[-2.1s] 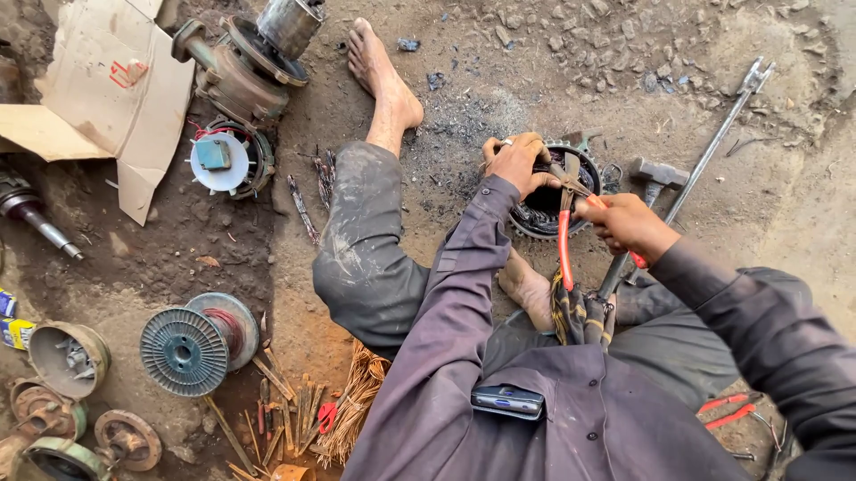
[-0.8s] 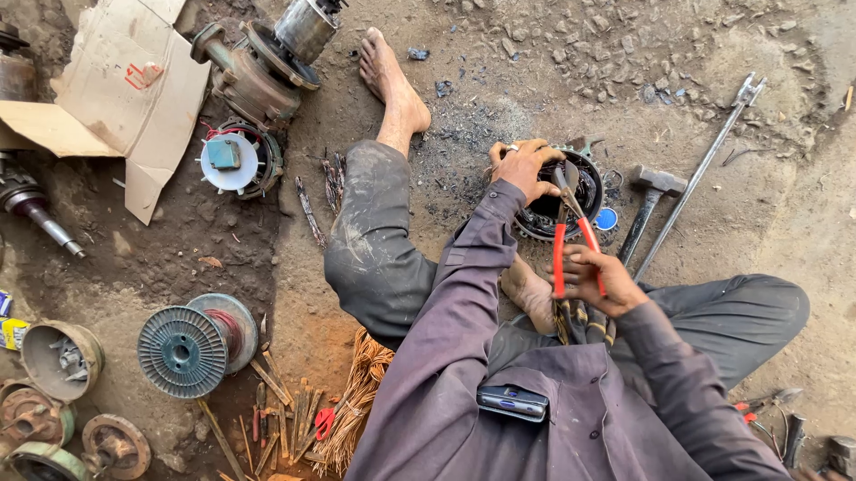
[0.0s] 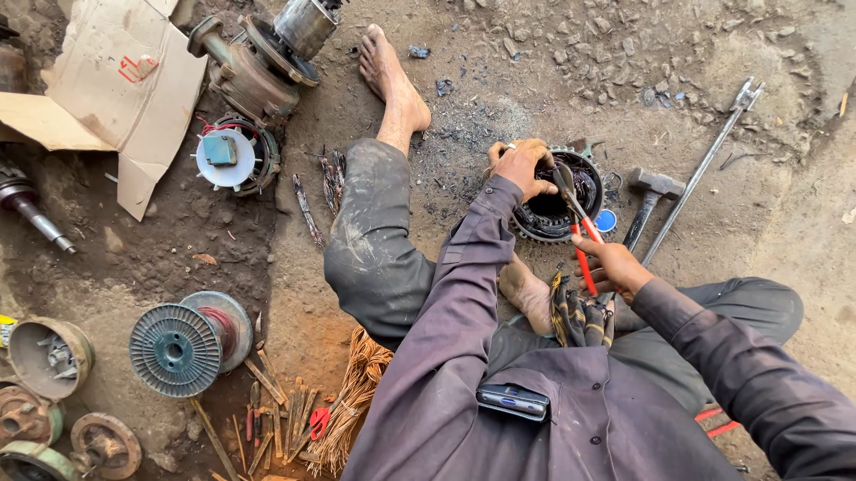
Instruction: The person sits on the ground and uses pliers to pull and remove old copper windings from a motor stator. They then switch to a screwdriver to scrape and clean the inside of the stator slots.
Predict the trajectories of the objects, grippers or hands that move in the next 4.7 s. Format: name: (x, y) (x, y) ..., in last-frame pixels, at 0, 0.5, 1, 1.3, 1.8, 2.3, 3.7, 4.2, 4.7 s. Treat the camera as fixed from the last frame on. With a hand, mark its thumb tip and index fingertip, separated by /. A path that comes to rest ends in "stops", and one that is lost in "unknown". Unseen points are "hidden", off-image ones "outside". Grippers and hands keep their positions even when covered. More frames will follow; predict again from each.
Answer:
red-handled pliers: (578, 220) (581, 223) (589, 224) (591, 220) (620, 238) (649, 235) (657, 224) (640, 227) (631, 220)
left hand: (554, 194)/(549, 167) (565, 189)/(556, 167) (570, 189)/(558, 173) (573, 183)/(558, 166) (601, 197)/(583, 166) (615, 137)/(619, 105) (630, 147)/(626, 139) (611, 146)/(615, 137) (605, 137)/(607, 128)
right hand: (573, 235)/(571, 260) (575, 238)/(578, 264) (579, 242)/(578, 259) (584, 235)/(587, 264) (603, 250)/(597, 267) (633, 251)/(620, 266) (643, 255)/(632, 253) (639, 265)/(627, 279) (631, 256)/(620, 271)

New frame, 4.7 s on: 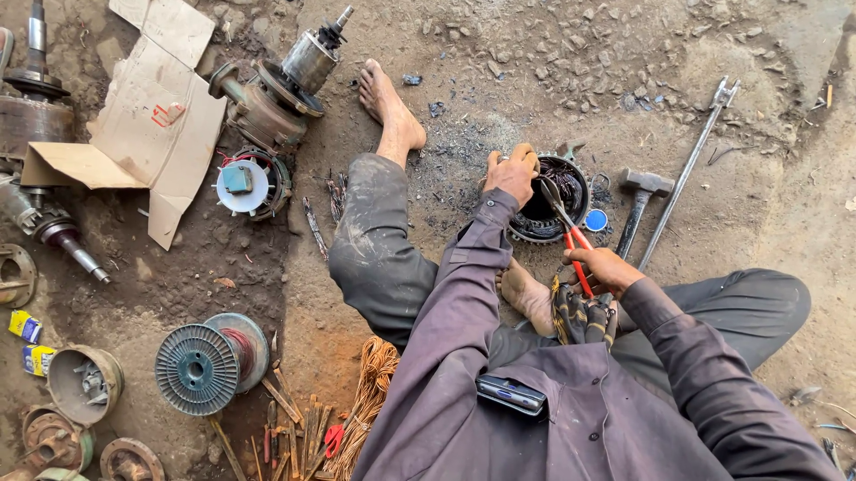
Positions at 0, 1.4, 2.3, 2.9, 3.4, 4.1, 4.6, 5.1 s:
red-handled pliers: (568, 227) (548, 228) (551, 220) (571, 218) (575, 212) (569, 218) (575, 216) (594, 225)
left hand: (536, 173)/(537, 167) (532, 167)/(531, 159) (531, 169)/(526, 162) (542, 192)/(526, 166) (545, 185)/(530, 163) (547, 190)/(532, 165) (551, 184)/(535, 171) (557, 198)/(540, 169)
right hand: (569, 253)/(567, 264) (543, 239)/(527, 262) (556, 232)/(550, 247) (572, 247)/(571, 258) (576, 234)/(597, 254) (566, 239)/(586, 256) (572, 233)/(585, 239) (583, 245)/(588, 252)

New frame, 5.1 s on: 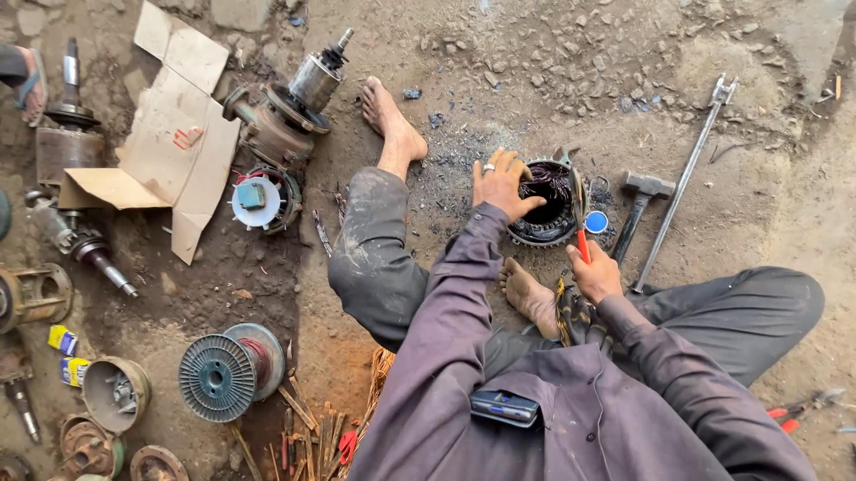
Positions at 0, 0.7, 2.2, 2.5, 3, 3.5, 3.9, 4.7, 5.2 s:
red-handled pliers: (580, 227) (580, 226) (559, 225) (555, 222) (553, 219) (556, 222) (555, 223) (568, 234) (571, 230)
left hand: (543, 203)/(526, 177) (543, 200)/(549, 176) (525, 173)/(519, 167) (518, 173)/(514, 167) (518, 168)/(514, 163) (515, 179)/(519, 174) (516, 179)/(519, 173) (528, 174)/(522, 171) (536, 162)/(534, 165)
right hand: (570, 246)/(577, 253) (569, 244)/(582, 249) (561, 254)/(559, 264) (558, 249)/(553, 260) (557, 242)/(553, 259) (554, 240)/(560, 245) (552, 237)/(569, 267) (561, 251)/(560, 253) (563, 249)/(562, 253)

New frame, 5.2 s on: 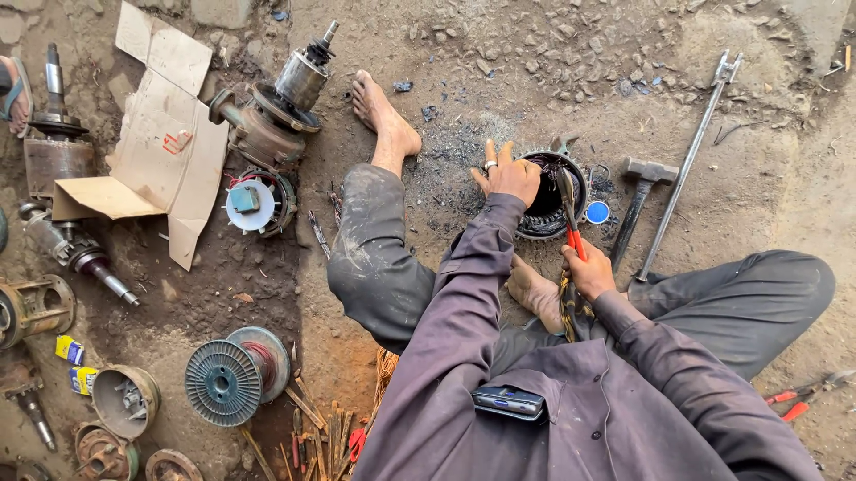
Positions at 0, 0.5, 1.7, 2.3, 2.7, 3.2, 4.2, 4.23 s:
red-handled pliers: (571, 226) (568, 227) (558, 221) (552, 216) (555, 231) (555, 228) stops
short rusty metal bar: hidden hidden (522, 173) (493, 169) (491, 169) (491, 162) stops
left hand: (535, 162)/(532, 164) (531, 170)/(540, 167) (519, 181)/(498, 131) (514, 183)/(520, 161) (521, 185)/(519, 171) (519, 183)/(523, 173) (521, 182)/(524, 162) (521, 182)/(524, 162)
right hand: (564, 245)/(563, 248) (561, 250)/(563, 252) (554, 246)/(566, 263) (551, 240)/(562, 246) (556, 259)/(564, 266) (556, 256)/(563, 267) (562, 252)/(571, 254) (562, 252)/(571, 255)

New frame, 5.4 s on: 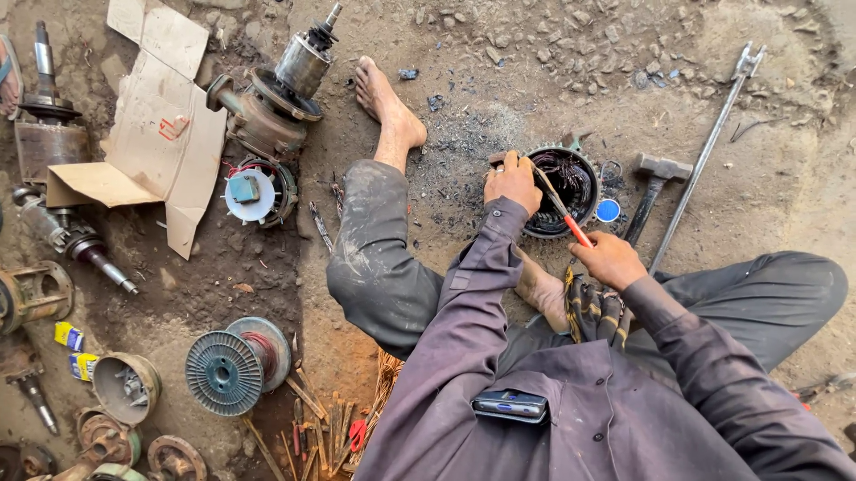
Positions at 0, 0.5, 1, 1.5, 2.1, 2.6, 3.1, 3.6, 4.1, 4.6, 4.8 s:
right hand: (572, 246)/(586, 247) (567, 249)/(577, 254) (566, 242)/(578, 246) (578, 260)/(579, 257) (582, 253)/(584, 247) (576, 254)/(590, 252) (580, 249)/(590, 255) (584, 249)/(591, 250) (580, 249)/(592, 251) (580, 248)/(593, 257) (580, 256)/(591, 263)

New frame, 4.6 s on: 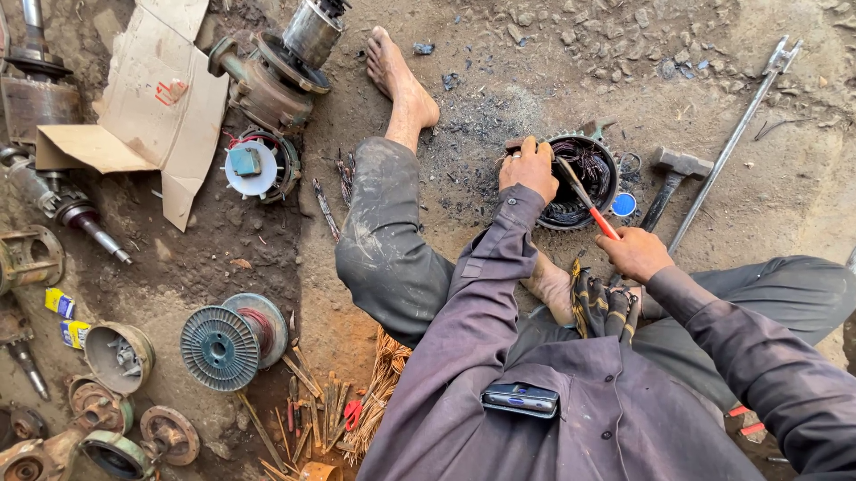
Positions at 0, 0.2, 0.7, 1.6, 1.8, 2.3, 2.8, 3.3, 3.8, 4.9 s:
right hand: (598, 239)/(609, 248) (598, 247)/(606, 255) (599, 240)/(606, 250) (603, 241)/(607, 242) (603, 241)/(606, 240) (593, 238)/(605, 249) (583, 245)/(597, 237) (582, 228)/(602, 244) (578, 230)/(585, 244) (574, 235)/(587, 241)

